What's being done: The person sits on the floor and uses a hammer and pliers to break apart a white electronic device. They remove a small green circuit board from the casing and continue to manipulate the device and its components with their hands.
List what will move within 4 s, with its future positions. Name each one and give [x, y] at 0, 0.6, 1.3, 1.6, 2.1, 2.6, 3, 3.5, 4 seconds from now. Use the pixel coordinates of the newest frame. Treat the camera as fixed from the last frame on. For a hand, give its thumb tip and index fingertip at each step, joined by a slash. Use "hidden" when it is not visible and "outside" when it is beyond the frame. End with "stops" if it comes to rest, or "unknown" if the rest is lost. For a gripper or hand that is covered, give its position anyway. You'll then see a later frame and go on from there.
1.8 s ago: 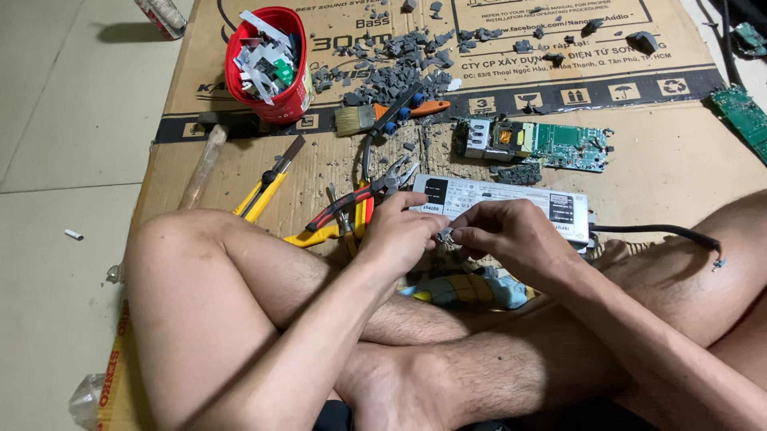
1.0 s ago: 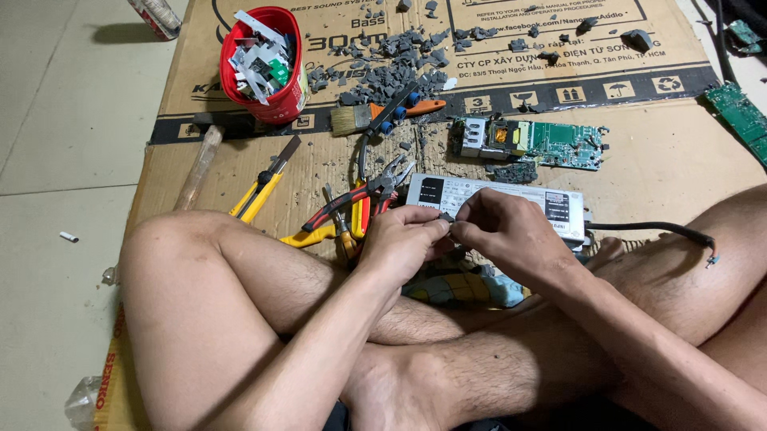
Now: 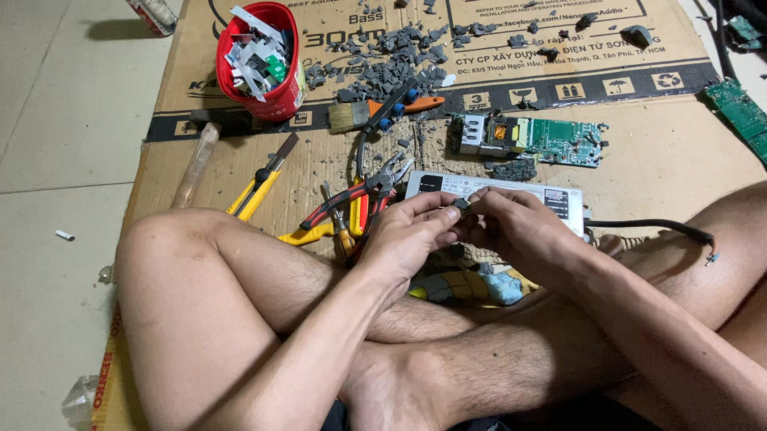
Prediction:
left hand: [455, 212]/[458, 201] [450, 213]/[443, 201] [445, 208]/[451, 198] [451, 202]/[454, 197] [461, 210]/[457, 210] [449, 201]/[447, 202] [450, 196]/[440, 194] [456, 208]/[444, 205] [443, 208]/[446, 209]
right hand: [465, 202]/[454, 210] [452, 208]/[450, 215] [465, 202]/[459, 205] [472, 202]/[463, 205] [468, 207]/[461, 211] [489, 194]/[478, 191] [456, 203]/[458, 204] [456, 216]/[456, 219] [472, 208]/[462, 212]

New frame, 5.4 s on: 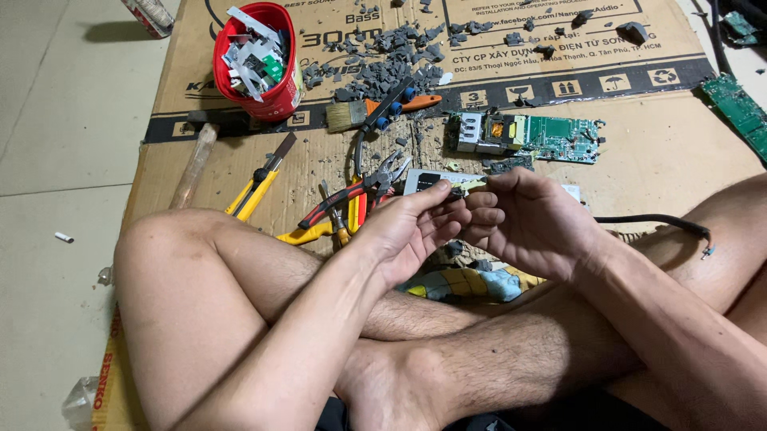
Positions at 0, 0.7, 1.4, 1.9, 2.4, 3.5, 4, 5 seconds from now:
small transformer component: [458, 192] [458, 204] [453, 209] [449, 210] [448, 209] [454, 201] [453, 191] [444, 204]
crumpled yellow tape strip: [473, 184] [465, 196] [457, 207] [455, 206] [455, 207] [491, 163] [429, 182] [429, 182]
left hand: [453, 184]/[459, 196] [461, 205]/[449, 201] [447, 207]/[444, 211] [440, 204]/[440, 216] [444, 199]/[443, 214] [452, 210]/[452, 188] [446, 187]/[444, 190] [440, 203]/[436, 200]
right hand: [490, 183]/[491, 195] [456, 194]/[453, 211] [463, 209]/[476, 212] [465, 208]/[477, 212] [469, 205]/[472, 211] [499, 163]/[486, 174] [458, 187]/[446, 184] [446, 210]/[445, 203]

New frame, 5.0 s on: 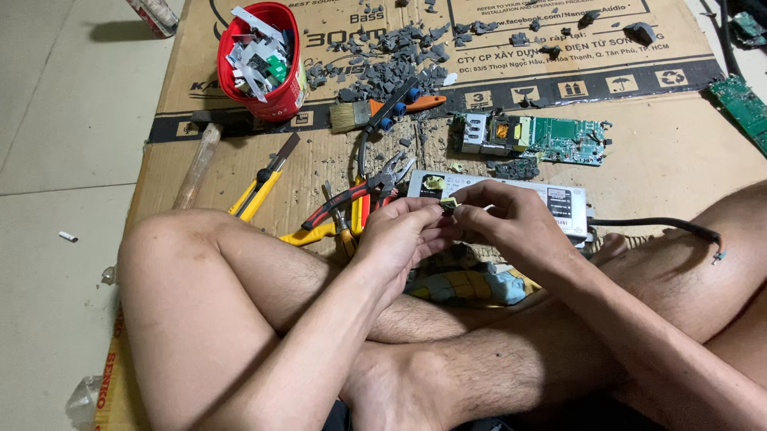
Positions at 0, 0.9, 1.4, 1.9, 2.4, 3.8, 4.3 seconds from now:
small transformer component: [448, 206] [456, 200] [452, 204] [453, 210] [452, 209] [479, 194] [480, 199]
left hand: [444, 205]/[440, 202] [451, 206]/[446, 203] [455, 214]/[444, 202] [456, 221]/[449, 212] [454, 207]/[450, 209] [425, 222]/[429, 218] [380, 214]/[360, 173]
right hand: [451, 213]/[449, 204] [458, 189]/[448, 214] [456, 199]/[453, 209] [466, 203]/[452, 207] [448, 217]/[451, 218] [475, 204]/[477, 186] [492, 216]/[499, 180]

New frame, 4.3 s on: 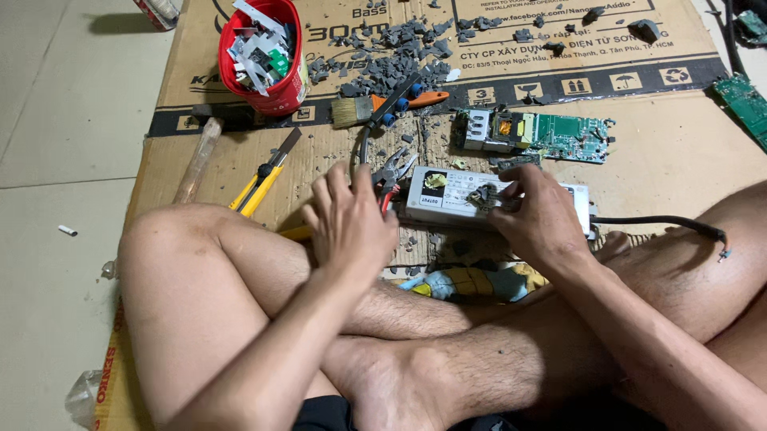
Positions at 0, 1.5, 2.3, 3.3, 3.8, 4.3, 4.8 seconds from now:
small transformer component: [484, 196] [477, 200] [469, 197] [461, 195] stops
red and black pliers: [379, 183] [373, 183] [356, 159] stops
amber-handled screwdriver: hidden hidden [353, 194] [445, 205] [448, 202] [449, 197] [443, 218]
left hand: [383, 210]/[364, 169] [353, 215]/[357, 181] [367, 226]/[346, 221] [440, 227]/[439, 216] [438, 230]/[443, 221] [449, 236]/[455, 222] [438, 215]/[444, 211]
right hand: [496, 213]/[504, 177] [481, 209]/[481, 193] [477, 207]/[479, 192] [469, 199]/[465, 188] [465, 198]/[467, 189] stops

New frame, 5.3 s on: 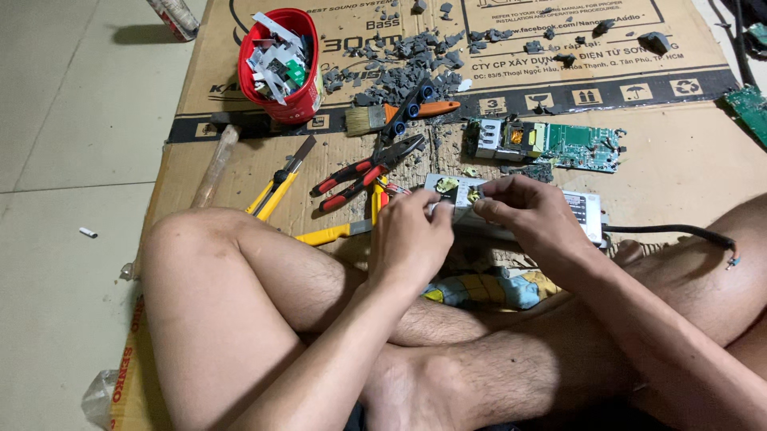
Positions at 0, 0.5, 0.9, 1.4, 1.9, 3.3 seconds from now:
small transformer component: [473, 195] [462, 204] [465, 207] [474, 214] [466, 211] [470, 209]
amber-handled screwdriver: [450, 243] [444, 262] [444, 262] [444, 262] [444, 262] hidden
left hand: [440, 206]/[441, 202] [454, 204]/[453, 206] [456, 206]/[453, 205] [476, 220]/[475, 222] [461, 206]/[454, 203] [465, 205]/[465, 204]
right hand: [472, 206]/[474, 193] [470, 210]/[466, 203] [468, 201]/[465, 202] [472, 199]/[469, 223] [475, 215]/[465, 193] [478, 200]/[468, 205]

